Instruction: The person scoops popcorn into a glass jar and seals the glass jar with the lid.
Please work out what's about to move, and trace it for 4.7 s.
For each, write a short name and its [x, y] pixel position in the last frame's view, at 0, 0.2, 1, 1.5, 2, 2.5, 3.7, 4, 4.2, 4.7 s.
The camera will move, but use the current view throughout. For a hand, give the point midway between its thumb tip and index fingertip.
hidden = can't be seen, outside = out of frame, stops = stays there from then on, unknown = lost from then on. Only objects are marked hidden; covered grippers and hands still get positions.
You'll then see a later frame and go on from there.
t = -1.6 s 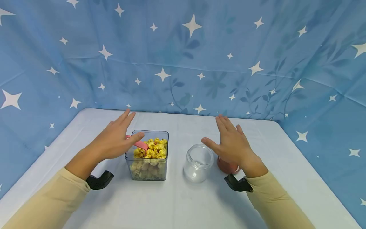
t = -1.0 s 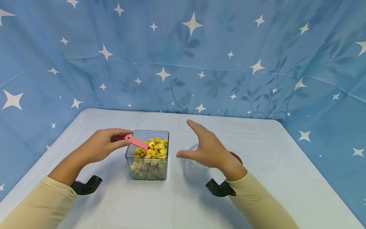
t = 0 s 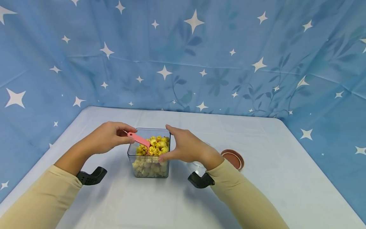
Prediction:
pink plastic scoop: [146, 144] [146, 144] [147, 144] [145, 142] [144, 141] [142, 141] [137, 138] [138, 137] [139, 136] [149, 133]
left hand: [138, 138] [137, 138] [141, 139] [137, 137] [134, 135] [130, 133] [122, 129] [124, 128] [125, 127] [134, 124]

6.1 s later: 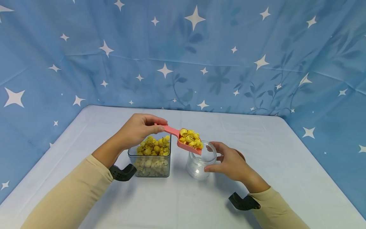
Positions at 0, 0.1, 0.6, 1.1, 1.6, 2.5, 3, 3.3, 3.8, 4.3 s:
pink plastic scoop: [180, 137] [181, 137] [184, 139] [186, 139] [189, 139] [183, 136] [157, 132] [131, 130] [127, 129] [130, 127]
left hand: [168, 126] [169, 127] [174, 127] [179, 127] [179, 127] [171, 124] [140, 121] [114, 121] [111, 119] [121, 116]
right hand: [208, 155] [208, 155] [208, 156] [208, 156] [209, 156] [210, 155] [205, 141] [189, 137] [166, 141] [165, 141]

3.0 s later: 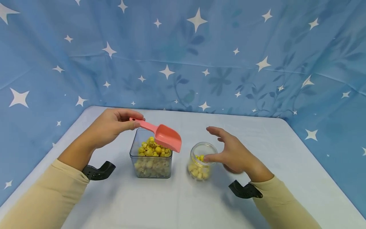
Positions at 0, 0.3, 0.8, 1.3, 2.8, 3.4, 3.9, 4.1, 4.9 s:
pink plastic scoop: [159, 132] [133, 130] [129, 129] [132, 128] [139, 129] [141, 131] [148, 139] [152, 143] [151, 142]
left hand: [143, 121] [116, 121] [114, 119] [123, 116] [139, 115] [142, 119] [146, 130] [147, 134] [147, 134]
right hand: [207, 142] [190, 138] [168, 141] [166, 142] unknown

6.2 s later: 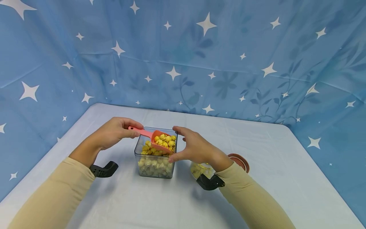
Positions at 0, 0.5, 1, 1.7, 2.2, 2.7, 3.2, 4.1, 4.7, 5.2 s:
pink plastic scoop: [153, 137] [153, 133] [154, 134] [153, 133] [150, 133] [153, 134] [149, 134] [144, 132] [148, 127] [162, 127]
left hand: [144, 131] [142, 129] [143, 129] [142, 129] [139, 129] [141, 130] [138, 131] [133, 128] [136, 124] [150, 122]

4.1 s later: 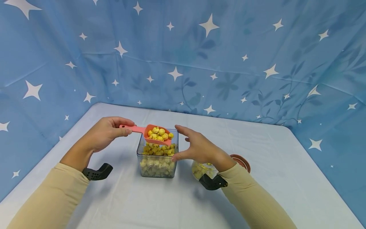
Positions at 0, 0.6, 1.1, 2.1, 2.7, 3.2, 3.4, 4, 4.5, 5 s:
pink plastic scoop: [146, 132] [150, 127] [164, 127] [184, 134] [190, 139] [193, 138] [193, 138] [195, 139] [195, 139] [187, 134]
left hand: [135, 128] [138, 124] [152, 123] [174, 128] [182, 130] [187, 128] [188, 128] [190, 128] [189, 128] [178, 126]
right hand: [175, 141] [201, 138] [214, 149] [213, 156] stops

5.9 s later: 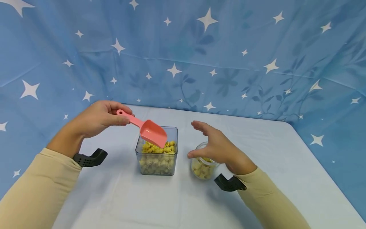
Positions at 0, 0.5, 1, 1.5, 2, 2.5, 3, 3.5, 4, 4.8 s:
pink plastic scoop: [144, 127] [141, 133] [147, 134] [152, 139] [153, 140] [154, 140] [153, 141] [153, 140] [158, 145] [156, 140]
left hand: [132, 118] [132, 122] [143, 122] [149, 128] [149, 131] [152, 132] [150, 132] [148, 130] [154, 137] [148, 131]
right hand: [192, 139] [175, 139] stops

